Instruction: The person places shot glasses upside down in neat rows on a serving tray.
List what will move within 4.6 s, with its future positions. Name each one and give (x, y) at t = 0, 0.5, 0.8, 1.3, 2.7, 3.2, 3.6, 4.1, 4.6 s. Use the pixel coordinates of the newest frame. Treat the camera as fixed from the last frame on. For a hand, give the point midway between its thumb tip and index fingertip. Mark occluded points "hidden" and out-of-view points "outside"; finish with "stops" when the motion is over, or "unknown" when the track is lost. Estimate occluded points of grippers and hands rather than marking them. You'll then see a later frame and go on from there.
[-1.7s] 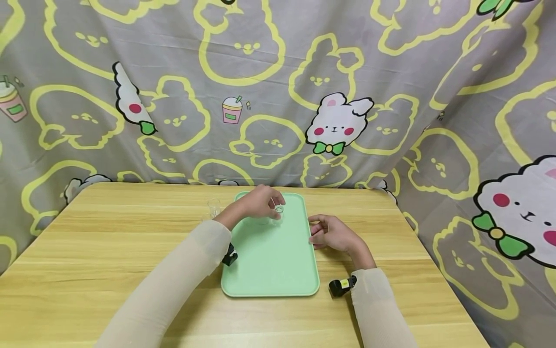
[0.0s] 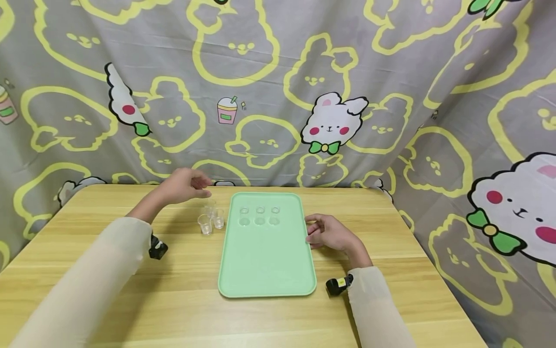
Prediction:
clear shot glass: (211, 211) (211, 211) (211, 211) (211, 211) (204, 203) (200, 186) (209, 185) (217, 192) (225, 202)
left hand: (210, 190) (198, 197) (198, 202) (203, 210) (206, 204) (203, 188) (212, 190) (219, 201) (228, 206)

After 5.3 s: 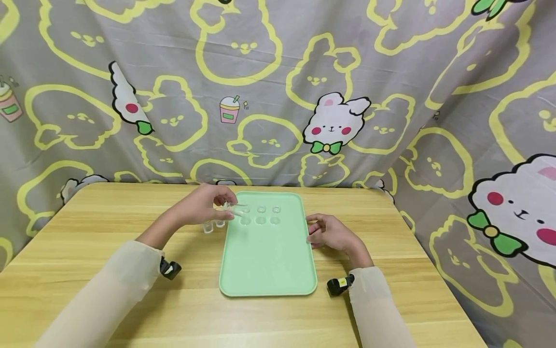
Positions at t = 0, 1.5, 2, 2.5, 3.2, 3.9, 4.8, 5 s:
clear shot glass: (235, 210) (241, 220) (244, 225) stops
left hand: (233, 213) (244, 222) (246, 225) (246, 227) (247, 226) (243, 221) (209, 217) (204, 218)

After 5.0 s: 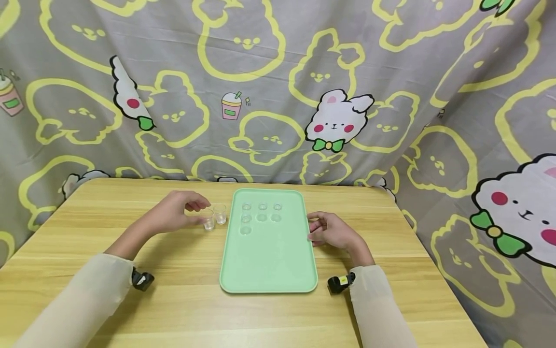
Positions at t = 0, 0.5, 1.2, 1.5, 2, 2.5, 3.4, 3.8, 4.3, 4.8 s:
clear shot glass: (208, 221) (207, 220) (207, 220) (208, 219) (203, 207) (206, 193) (235, 186) (245, 190) (253, 193) (257, 198)
left hand: (205, 215) (207, 222) (210, 227) (210, 226) (206, 211) (209, 198) (237, 193) (248, 197) (256, 197) (259, 200)

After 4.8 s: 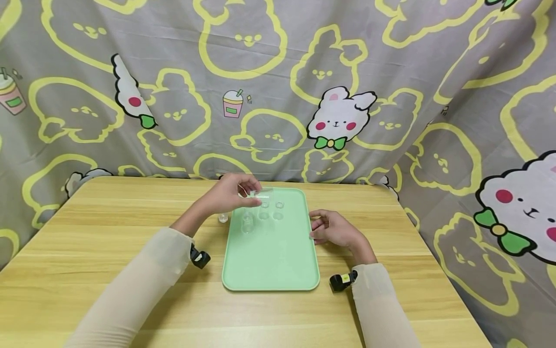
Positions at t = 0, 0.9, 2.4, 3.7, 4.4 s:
clear shot glass: (259, 196) (262, 209) (265, 222) stops
left hand: (261, 198) (266, 211) (268, 222) (238, 205) (220, 207)

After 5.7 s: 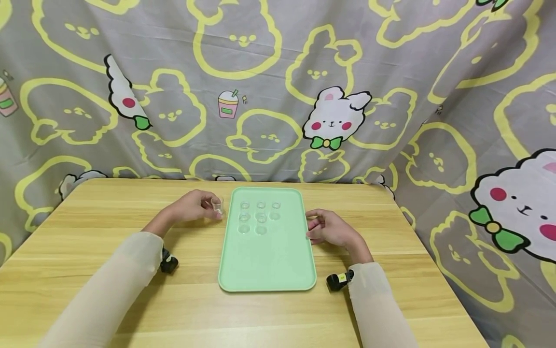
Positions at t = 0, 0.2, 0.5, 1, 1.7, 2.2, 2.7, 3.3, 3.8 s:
clear shot glass: (218, 209) (216, 203) (215, 197) (222, 187) (242, 184) (255, 191) (267, 194) (271, 200) (277, 209)
left hand: (220, 213) (218, 208) (217, 202) (222, 193) (241, 191) (254, 195) (267, 198) (276, 204) (281, 210)

